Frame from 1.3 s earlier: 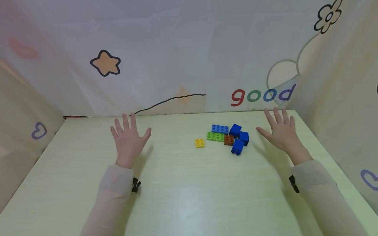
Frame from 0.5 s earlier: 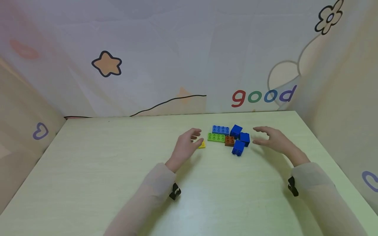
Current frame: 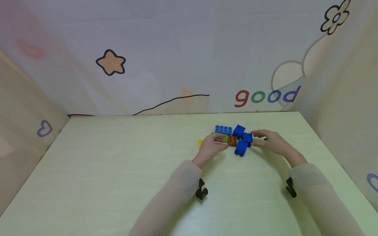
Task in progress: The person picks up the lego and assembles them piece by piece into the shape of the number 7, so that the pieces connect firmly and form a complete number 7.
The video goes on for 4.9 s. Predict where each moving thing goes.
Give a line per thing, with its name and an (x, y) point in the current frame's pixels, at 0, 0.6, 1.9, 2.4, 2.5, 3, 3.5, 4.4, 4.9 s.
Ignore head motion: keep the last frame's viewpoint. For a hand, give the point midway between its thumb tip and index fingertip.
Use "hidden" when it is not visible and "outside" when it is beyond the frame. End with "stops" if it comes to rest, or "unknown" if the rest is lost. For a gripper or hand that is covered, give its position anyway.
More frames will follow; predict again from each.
dark blue square brick: (241, 148) (242, 148) (240, 149) (238, 150) (236, 151) (225, 149) (214, 150) stops
dark blue square brick: (247, 138) (251, 140) (257, 143) (257, 142) (257, 143) (255, 136) (242, 132) (225, 138) (216, 141)
left hand: (227, 139) (238, 143) (238, 147) (236, 149) (235, 148) (225, 145) (217, 145) (212, 146) (211, 146)
right hand: (248, 136) (250, 138) (254, 140) (252, 141) (253, 140) (252, 134) (241, 130) (225, 136) (218, 139)

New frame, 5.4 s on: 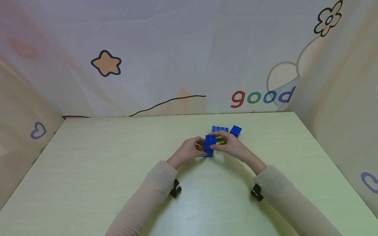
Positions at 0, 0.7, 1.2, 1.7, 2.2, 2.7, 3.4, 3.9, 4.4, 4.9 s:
left hand: (207, 146) (208, 141) (210, 138) stops
right hand: (211, 139) (210, 138) (212, 140) (212, 140) (212, 141) (216, 138) (236, 129) (236, 133) (236, 135) (238, 130)

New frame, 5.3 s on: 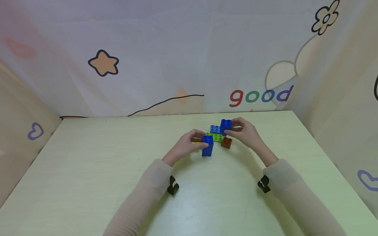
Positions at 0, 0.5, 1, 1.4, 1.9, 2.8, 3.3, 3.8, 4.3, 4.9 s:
dark blue square brick: (226, 127) (213, 130) (211, 132) stops
left hand: (208, 138) (208, 138) (207, 138) (207, 139) (207, 138) (209, 130) stops
right hand: (227, 126) (215, 129) (213, 132) (212, 131) stops

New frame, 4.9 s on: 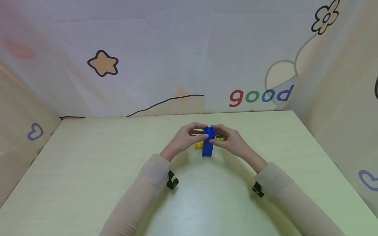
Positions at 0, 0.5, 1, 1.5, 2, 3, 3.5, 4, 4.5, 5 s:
dark blue square brick: (207, 152) (211, 150) (217, 151) (224, 148) (224, 149) (220, 149) (216, 148) (211, 146) (206, 145) (205, 146)
dark blue square brick: (208, 145) (212, 142) (219, 143) (226, 141) (226, 141) (222, 141) (218, 140) (213, 139) (207, 139) (207, 139)
dark blue square brick: (209, 134) (213, 133) (222, 132) (229, 131) (229, 131) (224, 131) (220, 130) (214, 129) (208, 132) (207, 131)
lime green flat brick: (219, 139) (219, 139) (219, 139) (214, 137) (208, 141) (202, 133) (200, 121) (203, 120) stops
left hand: (209, 130) (213, 126) (209, 130) (209, 138) (206, 144) (200, 135) (196, 125) (200, 123) stops
right hand: (211, 133) (215, 132) (223, 131) (230, 130) (230, 130) (225, 130) (221, 129) (216, 128) (210, 127) (209, 125)

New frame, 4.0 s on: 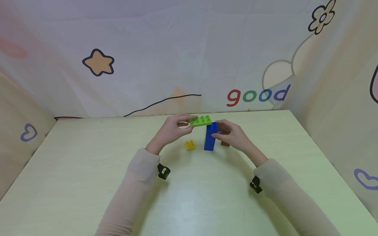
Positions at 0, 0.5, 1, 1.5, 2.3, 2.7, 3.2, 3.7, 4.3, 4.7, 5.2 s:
dark blue square brick: (212, 129) (206, 132) (205, 131) (205, 132) (204, 132) (204, 132) (205, 133) (207, 132) (215, 132) stops
lime green flat brick: (200, 121) (202, 122) (201, 123) (201, 122) (201, 124) (201, 124) (202, 124) (204, 123) (212, 123) stops
left hand: (197, 123) (198, 123) (197, 123) (199, 125) (200, 128) (200, 128) (201, 128) (195, 120) (192, 138) (193, 143) (192, 143)
right hand: (213, 128) (208, 127) (207, 125) (207, 121) (207, 128) (207, 128) (208, 123) (212, 124) (219, 124) stops

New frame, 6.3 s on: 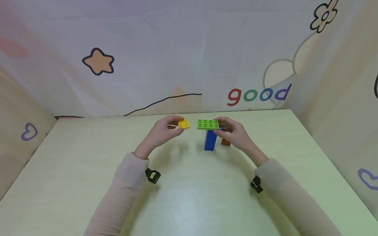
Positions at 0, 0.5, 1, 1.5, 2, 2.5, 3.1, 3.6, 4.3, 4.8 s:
light blue long brick: (216, 130) (216, 130) (216, 130) (216, 130) (216, 130) (216, 130) (219, 131) (225, 126) (226, 109) (209, 116)
right hand: (215, 125) (211, 125) (209, 125) (216, 118) (221, 124) (219, 130) (219, 131) (225, 125) (227, 110) (213, 114)

